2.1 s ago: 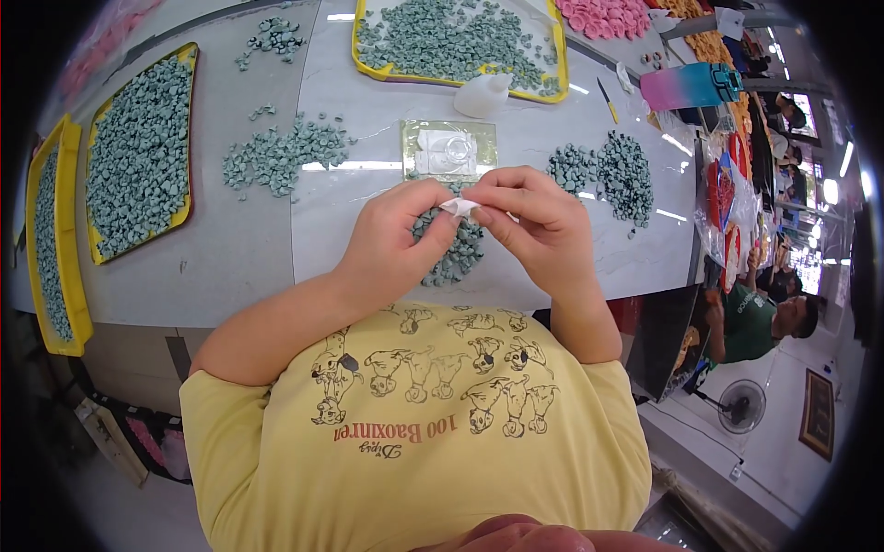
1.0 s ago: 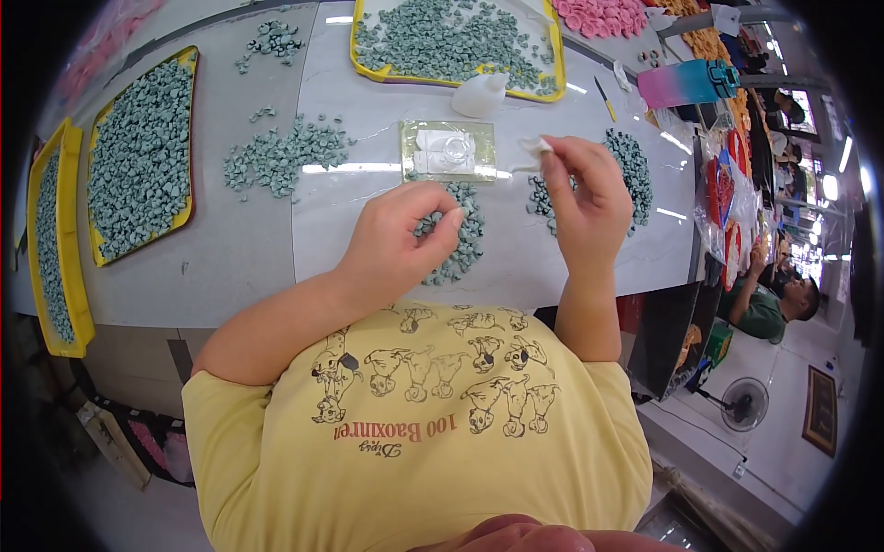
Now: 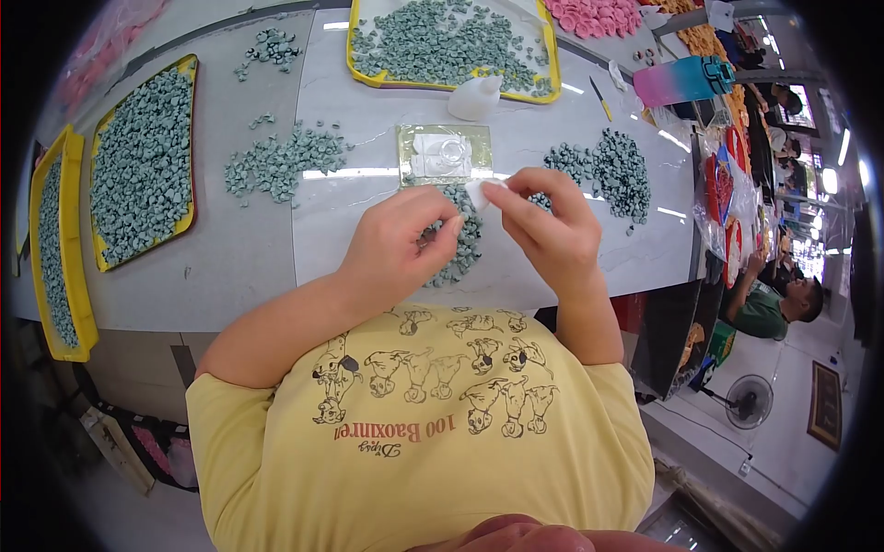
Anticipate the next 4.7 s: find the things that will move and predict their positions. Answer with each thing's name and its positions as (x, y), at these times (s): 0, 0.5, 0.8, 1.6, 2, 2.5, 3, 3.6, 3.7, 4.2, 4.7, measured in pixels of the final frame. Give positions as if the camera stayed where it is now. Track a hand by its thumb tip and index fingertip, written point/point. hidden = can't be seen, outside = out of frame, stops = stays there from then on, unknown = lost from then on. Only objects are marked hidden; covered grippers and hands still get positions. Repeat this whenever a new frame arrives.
small white tissue: (479, 192) (484, 186) (524, 155) (571, 105) stops
handful of small teal plastic pieces: (428, 235) hidden hidden hidden hidden (402, 193) hidden hidden hidden (386, 190) hidden
small teal and black plastic part: hidden hidden hidden hidden hidden (527, 174) (484, 168) (465, 162) (460, 162) (458, 159) (455, 175)
left hand: (455, 226)/(447, 224) (454, 227)/(447, 222) (452, 227)/(447, 223) (448, 222)/(437, 224) (445, 201)/(444, 217) (435, 180)/(446, 185) (433, 181)/(442, 182) (409, 164)/(419, 195) (406, 165)/(419, 193) (419, 179)/(424, 176) (417, 176)/(425, 204)
right hand: (511, 212)/(490, 191) (513, 203)/(493, 185) (544, 168)/(536, 150) (595, 123)/(599, 109) (537, 185)/(535, 173) (527, 181)/(532, 170) (494, 177)/(496, 167) (480, 181)/(477, 165) (476, 183)/(471, 163) (470, 177)/(470, 163) (466, 182)/(465, 186)

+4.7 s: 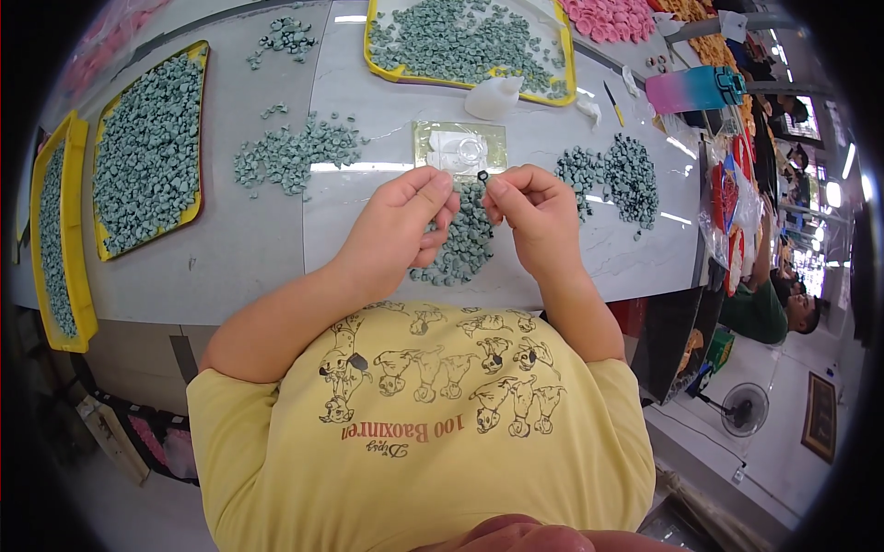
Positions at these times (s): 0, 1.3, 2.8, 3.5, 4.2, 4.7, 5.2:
small teal and black plastic part: (482, 177) (461, 206) (453, 192) hidden hidden hidden hidden
small teal and black plastic part: hidden hidden hidden (550, 177) (459, 197) (469, 178) (458, 156)
left hand: (446, 175)/(452, 204) (447, 182)/(438, 227) (449, 193)/(438, 228) (438, 184)/(457, 181) (449, 194)/(455, 207) (435, 193)/(450, 191) (430, 184)/(434, 191)
right hand: (493, 184)/(491, 188) (463, 215)/(472, 211) (480, 209)/(470, 192) (545, 179)/(547, 164) (471, 213)/(472, 201) (482, 196)/(479, 181) (479, 178)/(468, 159)

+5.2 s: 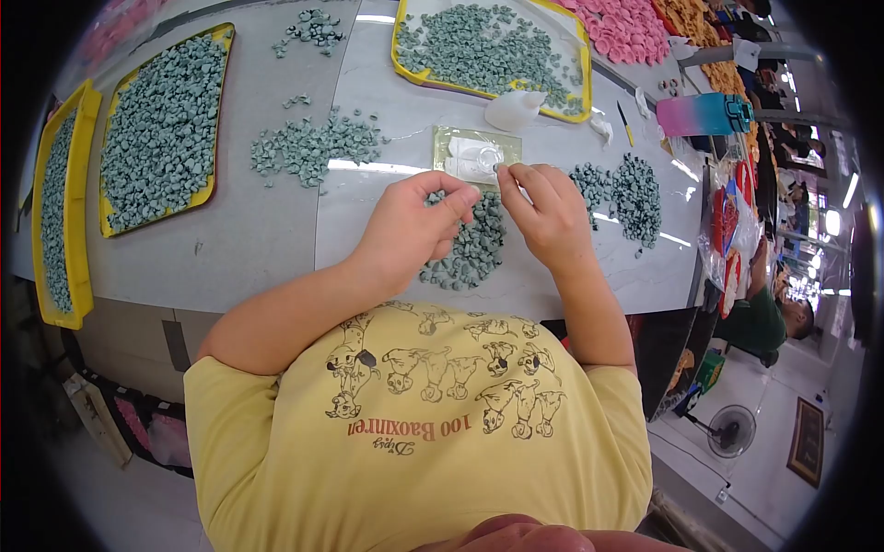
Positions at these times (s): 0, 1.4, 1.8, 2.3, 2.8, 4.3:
small teal and black plastic part: (496, 168) (502, 182) (496, 186) (474, 192) (471, 195) hidden
left hand: (470, 192)/(471, 200) (457, 178)/(462, 169) (454, 179)/(455, 190) (455, 183)/(456, 201) (458, 190)/(452, 204) (461, 186)/(468, 194)
right hand: (512, 191)/(506, 172) (514, 187)/(511, 191) (502, 199)/(504, 196) (485, 211)/(485, 195) (480, 211)/(480, 198) (537, 203)/(530, 181)

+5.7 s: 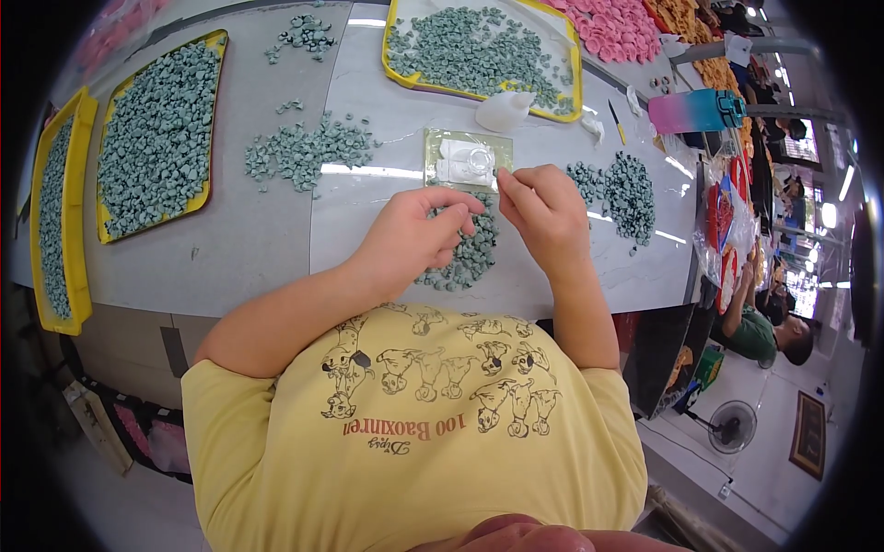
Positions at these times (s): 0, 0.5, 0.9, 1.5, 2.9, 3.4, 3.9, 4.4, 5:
handful of small teal plastic pieces: hidden hidden (419, 199) hidden (434, 215) (435, 213) (436, 213) (424, 208) (412, 202)
small teal and black plastic part: (496, 172) (481, 168) (488, 176) (470, 200) (472, 199) (477, 203) (478, 206) (479, 216) hidden
left hand: (469, 210)/(479, 213) (463, 202)/(464, 212) (455, 189)/(452, 200) (440, 175)/(442, 206) (466, 215)/(462, 222) (467, 213)/(465, 222) (468, 208)/(467, 220) (467, 217)/(463, 228) (461, 200)/(453, 231)
right hand: (506, 193)/(505, 178) (497, 195)/(489, 172) (496, 186)/(495, 179) (473, 210)/(478, 199) (483, 215)/(479, 197) (485, 219)/(484, 204) (487, 220)/(486, 203) (484, 227)/(484, 214) (550, 195)/(551, 186)

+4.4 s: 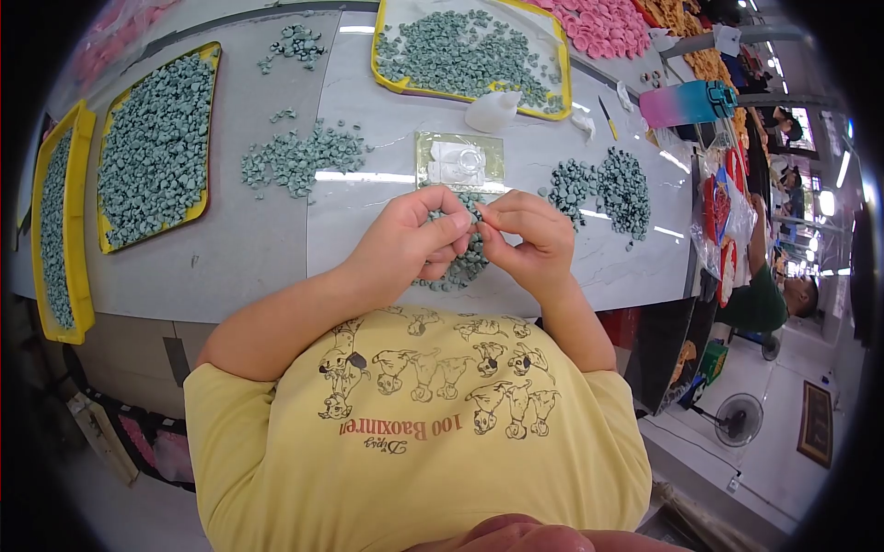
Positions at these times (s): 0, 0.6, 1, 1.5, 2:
handful of small teal plastic pieces: (422, 209) (409, 204) (401, 201) (408, 222) hidden
left hand: (463, 217)/(460, 228) (457, 200)/(450, 231) (401, 167)/(413, 168) (415, 158)/(432, 183) (429, 177)/(439, 174)
right hand: (481, 227)/(480, 213) (546, 193)/(546, 185) (539, 191)/(538, 179) (515, 185)/(517, 175) (500, 192)/(499, 177)

